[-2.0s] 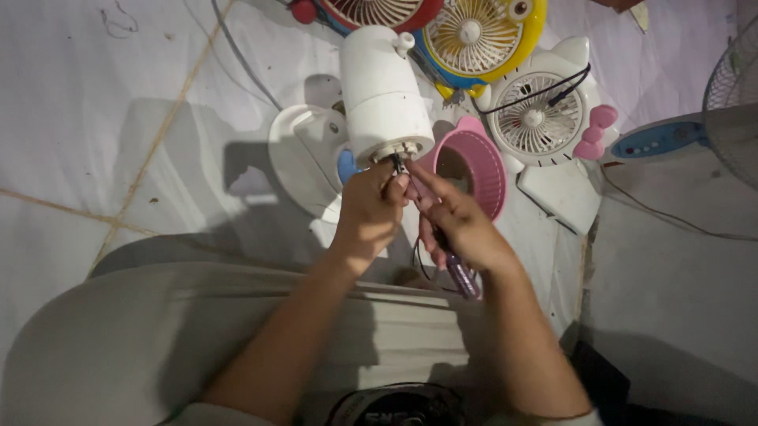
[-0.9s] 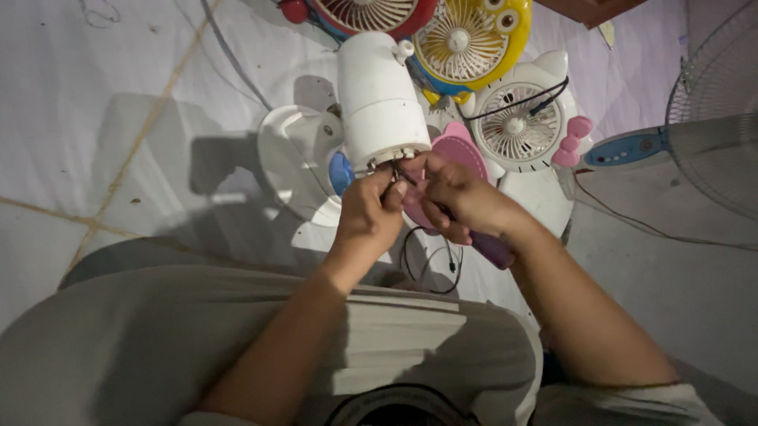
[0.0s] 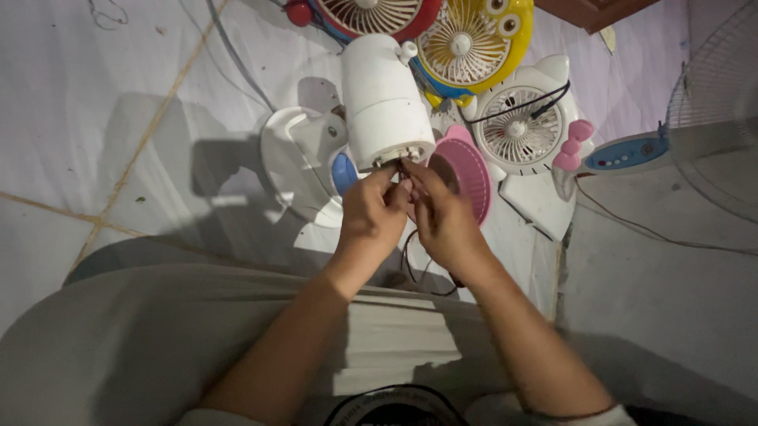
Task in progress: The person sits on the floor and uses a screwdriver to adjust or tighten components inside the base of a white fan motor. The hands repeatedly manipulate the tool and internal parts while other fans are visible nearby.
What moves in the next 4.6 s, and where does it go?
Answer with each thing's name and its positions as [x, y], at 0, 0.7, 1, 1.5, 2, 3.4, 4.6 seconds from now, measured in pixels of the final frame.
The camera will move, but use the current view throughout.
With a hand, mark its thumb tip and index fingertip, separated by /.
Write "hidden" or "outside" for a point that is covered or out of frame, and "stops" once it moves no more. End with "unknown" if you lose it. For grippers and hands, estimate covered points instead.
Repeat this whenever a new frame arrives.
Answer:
purple-handled screwdriver: [445, 258] [444, 236] [437, 253] [348, 249] [346, 291] [346, 291] hidden
left hand: [405, 183]/[406, 179] [407, 172]/[398, 165] [377, 166]/[383, 153] [377, 152]/[379, 149] [320, 153]/[319, 143] [294, 159]/[297, 151] [299, 180]/[294, 165]
right hand: [421, 197]/[411, 162] [453, 197]/[469, 158] [433, 213]/[426, 188] [341, 210]/[352, 212] [321, 158]/[315, 167] [342, 172]/[333, 164] [301, 201]/[309, 184]

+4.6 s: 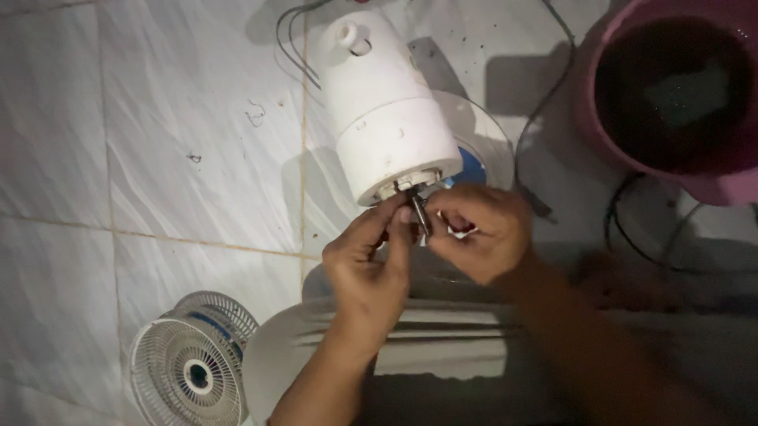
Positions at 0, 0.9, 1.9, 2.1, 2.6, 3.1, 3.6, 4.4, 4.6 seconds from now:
purple-handled screwdriver: [534, 299] [534, 299] [534, 299] [534, 299] [534, 299] [534, 299] [534, 299] [534, 299] [565, 197]
left hand: [406, 213]/[402, 193] [421, 217]/[403, 193] [420, 226]/[426, 208] [424, 224]/[427, 208] [421, 225]/[426, 210] [423, 230]/[429, 209] [424, 232]/[431, 213] [385, 66]/[415, 72] [436, 54]/[463, 40]
right hand: [428, 223]/[428, 205] [425, 233]/[441, 231] [441, 232]/[440, 211] [446, 229]/[443, 205] [446, 232]/[447, 207] [443, 236]/[443, 208] [440, 233]/[440, 210] [527, 158]/[539, 142] [539, 149]/[552, 142]

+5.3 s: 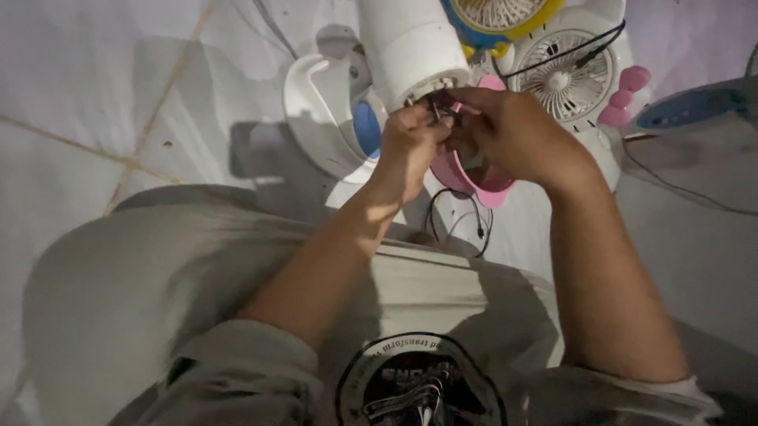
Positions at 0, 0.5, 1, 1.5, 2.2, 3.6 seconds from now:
purple-handled screwdriver: [503, 148] [512, 156] [520, 165] [529, 175] [518, 156] [492, 176]
left hand: [447, 122]/[458, 112] [448, 134]/[458, 113] [453, 123]/[463, 107] [460, 119]/[464, 107] [454, 117]/[461, 117] [432, 133]/[429, 121]
right hand: [471, 120]/[454, 98] [470, 118]/[443, 102] [461, 122]/[445, 94] [492, 136]/[466, 87] [472, 129]/[445, 116] [462, 141]/[433, 111]

